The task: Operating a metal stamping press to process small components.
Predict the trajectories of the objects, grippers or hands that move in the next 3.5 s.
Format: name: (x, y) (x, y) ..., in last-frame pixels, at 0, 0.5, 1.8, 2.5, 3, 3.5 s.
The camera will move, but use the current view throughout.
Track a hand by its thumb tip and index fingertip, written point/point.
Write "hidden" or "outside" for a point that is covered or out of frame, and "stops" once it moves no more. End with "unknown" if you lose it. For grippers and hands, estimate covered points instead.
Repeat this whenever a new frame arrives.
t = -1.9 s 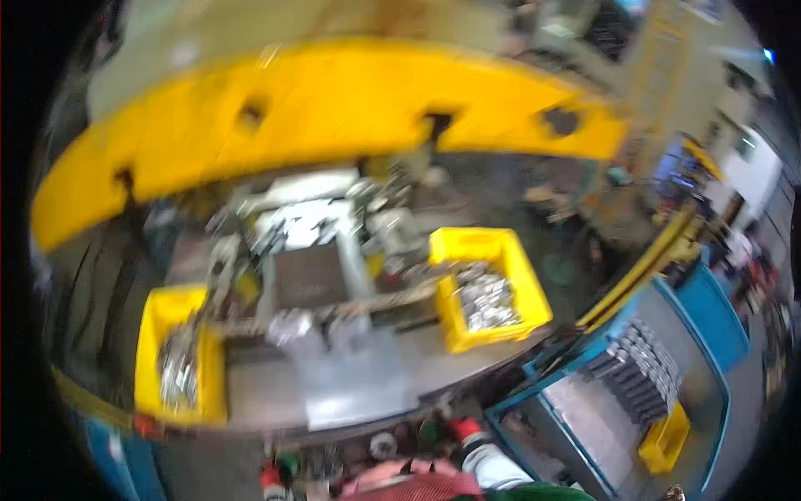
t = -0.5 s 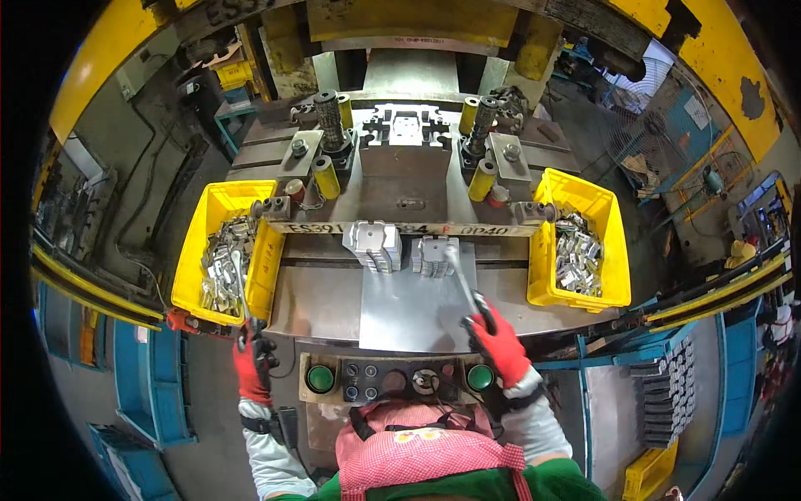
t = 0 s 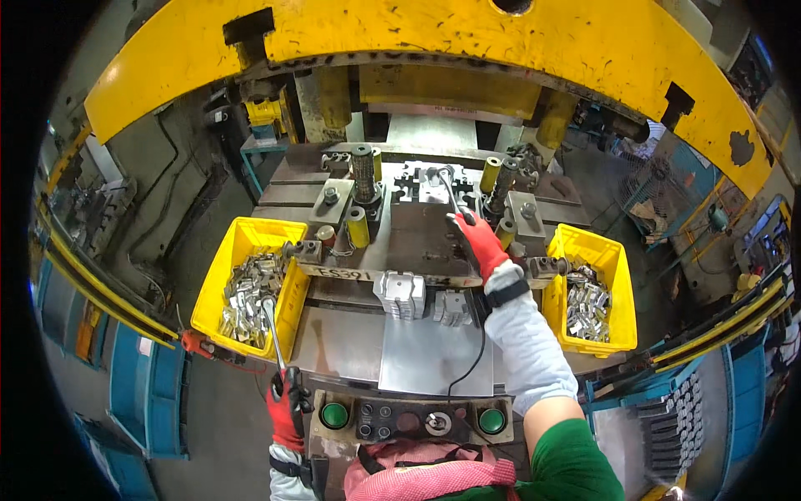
metal magnetic pickup wand: (275, 343) (271, 371) hidden hidden (244, 381) (396, 193)
metal magnetic pickup wand: (452, 198) (431, 205) hidden hidden (601, 374) (431, 189)
flat notched metal blank: (433, 179) (422, 186) (423, 186) (423, 186) (423, 186) (412, 180)
left hand: (286, 376)/(292, 374) (286, 401)/(289, 400) (349, 358)/(339, 352) (353, 359)/(341, 353) (267, 404)/(262, 401) (396, 211)/(390, 218)
right hand: (453, 218)/(452, 216) (429, 221)/(436, 222) (498, 386)/(509, 387) (497, 393)/(507, 396) (582, 388)/(589, 384) (429, 207)/(434, 204)

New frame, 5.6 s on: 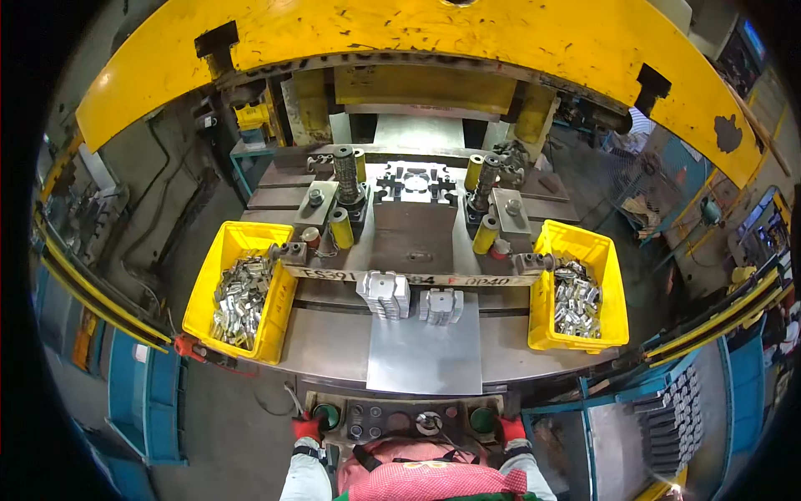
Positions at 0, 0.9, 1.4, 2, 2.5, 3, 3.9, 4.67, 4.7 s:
metal magnetic pickup wand: (295, 401) (293, 395) (270, 416) (425, 197) (245, 321) (234, 378) (246, 398) (263, 415) (262, 416)
metal magnetic pickup wand: (514, 401) (511, 405) (566, 402) (456, 190) (576, 324) (474, 286) (476, 226) (440, 196) (434, 196)
flat notched metal blank: (416, 183) (416, 183) (416, 183) (438, 180) hidden hidden hidden hidden hidden
flat notched metal blank: (441, 301) (441, 301) (441, 301) (441, 301) (441, 301) (453, 247) (419, 185) stops
left hand: (318, 417)/(302, 417) (323, 413)/(300, 408) (284, 420)/(286, 423) (429, 205)/(427, 214) (253, 345)/(254, 340) (259, 388)/(270, 375) (274, 413)/(274, 418) (288, 435)/(287, 437) (289, 433)/(288, 435)
right hand: (499, 419)/(511, 418) (487, 420)/(508, 417) (547, 411)/(551, 412) (454, 202)/(454, 204) (566, 355)/(579, 342) (479, 318)/(478, 303) (478, 257)/(481, 240) (428, 210)/(440, 212) (428, 210)/(439, 214)

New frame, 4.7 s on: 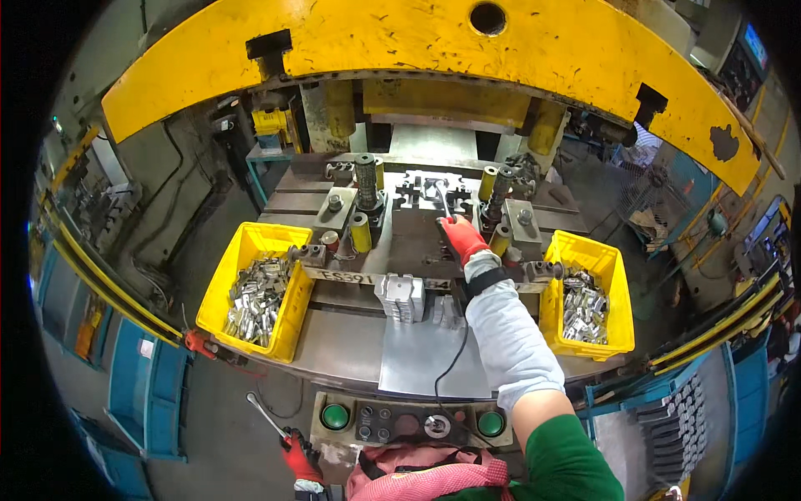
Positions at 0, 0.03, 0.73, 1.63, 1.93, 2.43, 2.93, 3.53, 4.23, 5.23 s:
metal magnetic pickup wand: (268, 417) (266, 418) (282, 417) (304, 401) (298, 402) (290, 406) (274, 292) (336, 211) (249, 340) (259, 370)
metal magnetic pickup wand: (446, 204) (440, 204) (502, 218) (520, 409) (513, 406) (505, 405) (546, 285) (532, 224) (477, 299) (447, 197)
flat notched metal blank: (447, 307) (447, 307) (447, 307) (447, 307) (447, 307) (447, 307) (447, 307) (447, 307) (461, 266) (424, 192)
left hand: (292, 438)/(291, 440) (293, 435)/(292, 437) (305, 431)/(303, 433) (332, 421)/(301, 414) (328, 422)/(299, 416) (310, 421)/(295, 417) (290, 334)/(293, 325) (340, 240)/(340, 239) (263, 377)/(271, 370) (272, 398)/(283, 399)
right hand: (434, 217)/(445, 220) (434, 218)/(444, 222) (500, 257)/(502, 240) (494, 422)/(515, 421) (490, 422)/(508, 419) (485, 418)/(504, 416) (542, 319)/(531, 314) (525, 269)/(541, 247) (483, 330)/(479, 319) (467, 206)/(460, 211)

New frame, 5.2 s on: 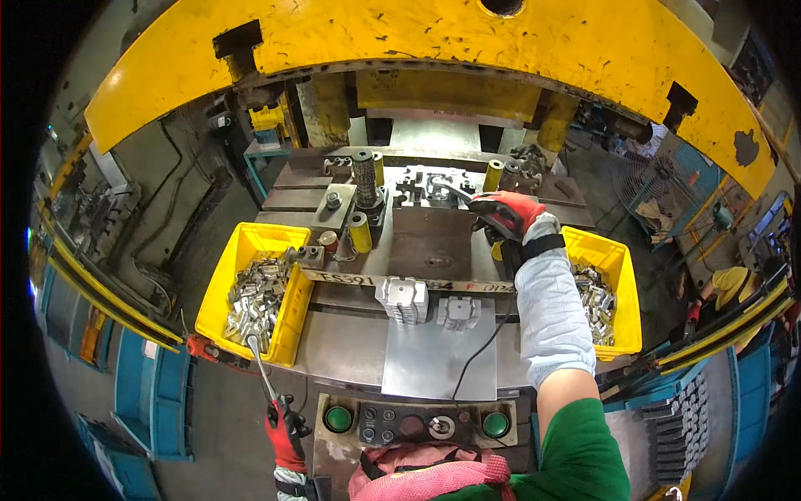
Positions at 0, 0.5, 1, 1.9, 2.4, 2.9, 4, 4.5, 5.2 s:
metal magnetic pickup wand: (263, 373) (260, 384) (259, 404) (296, 410) (310, 400) (312, 395) (299, 398) (304, 394) (263, 347)
metal magnetic pickup wand: (458, 193) (454, 192) (454, 197) (558, 402) (596, 391) (471, 188) (521, 405) (521, 406) (609, 330)
left hand: (276, 402)/(288, 402) (278, 411)/(286, 411) (275, 426)/(284, 426) (315, 421)/(308, 422) (331, 410)/(319, 413) (327, 407)/(320, 411) (330, 419)/(303, 412) (336, 416)/(303, 411) (281, 374)/(270, 364)
right hand: (479, 202)/(471, 207) (459, 217)/(463, 212) (457, 216)/(459, 212) (537, 418)/(556, 410) (573, 405)/(590, 403) (467, 205)/(473, 201) (496, 422)/(518, 418) (498, 421)/(521, 416) (582, 360)/(588, 349)

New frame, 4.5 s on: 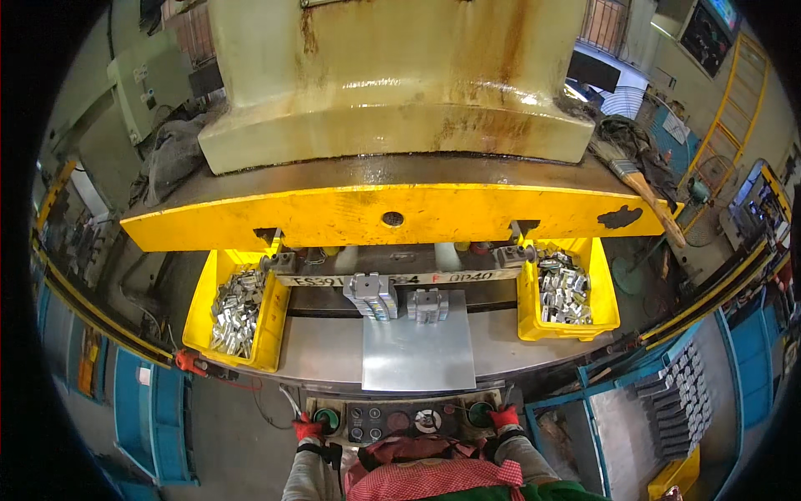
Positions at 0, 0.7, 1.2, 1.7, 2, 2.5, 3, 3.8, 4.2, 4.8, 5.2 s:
metal magnetic pickup wand: (293, 402) (245, 352) (363, 190) (242, 342) (245, 338) (244, 368) (253, 408) (281, 418) (300, 405) (292, 406) (293, 405)
metal magnetic pickup wand: (508, 396) (581, 308) (403, 187) (517, 314) (449, 313) (407, 199) (468, 203) (499, 219) (524, 394) (511, 395) (511, 396)
flat notched metal blank: (391, 188) (391, 188) (382, 173) hidden hidden hidden hidden hidden hidden hidden hidden
flat notched metal blank: (427, 301) (427, 301) (427, 301) (427, 301) (423, 291) (389, 185) (396, 187) stops
left hand: (326, 421)/(294, 419) (264, 377)/(253, 368) (360, 209)/(359, 221) (248, 368)/(252, 369) (262, 374)/(265, 367) (274, 403)/(268, 392) (283, 424)/(282, 425) (304, 432)/(303, 437) (326, 417)/(309, 419) (321, 423)/(301, 420) (325, 423)/(302, 419)
right hand: (487, 413)/(510, 405) (557, 340)/(563, 329) (407, 205)/(408, 204) (516, 352)/(526, 339) (458, 343)/(459, 331) (404, 216)/(408, 217) (468, 241)/(473, 226) (486, 271)/(499, 250) (505, 412)/(529, 404) (487, 414)/(514, 406) (488, 412)/(509, 408)

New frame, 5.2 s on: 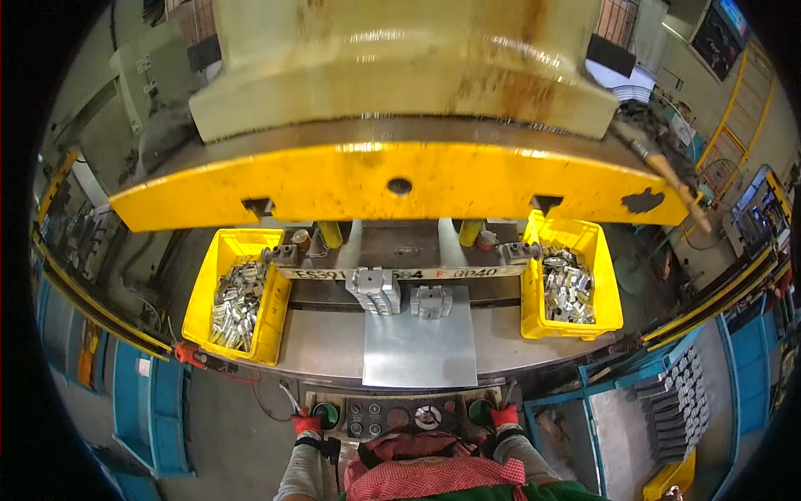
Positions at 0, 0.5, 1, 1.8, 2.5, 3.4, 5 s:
metal magnetic pickup wand: (292, 398) (301, 399) (356, 200) (242, 341) (247, 358) (297, 401) (237, 400)
metal magnetic pickup wand: (511, 393) (525, 392) (443, 192) (482, 322) (414, 191) (521, 393) (592, 367)
flat notched metal blank: (431, 298) (431, 298) (431, 298) (431, 298) (401, 178) stops
left hand: (324, 417)/(301, 412) (301, 416)/(302, 421) (347, 235)/(350, 235) (249, 368)/(248, 370) (263, 388)/(264, 387) (320, 410)/(311, 416) (264, 414)/(267, 413)
right hand: (487, 409)/(509, 405) (514, 404)/(523, 403) (453, 223)/(454, 215) (488, 359)/(498, 341) (416, 208)/(420, 207) (505, 405)/(525, 400) (569, 375)/(570, 376)

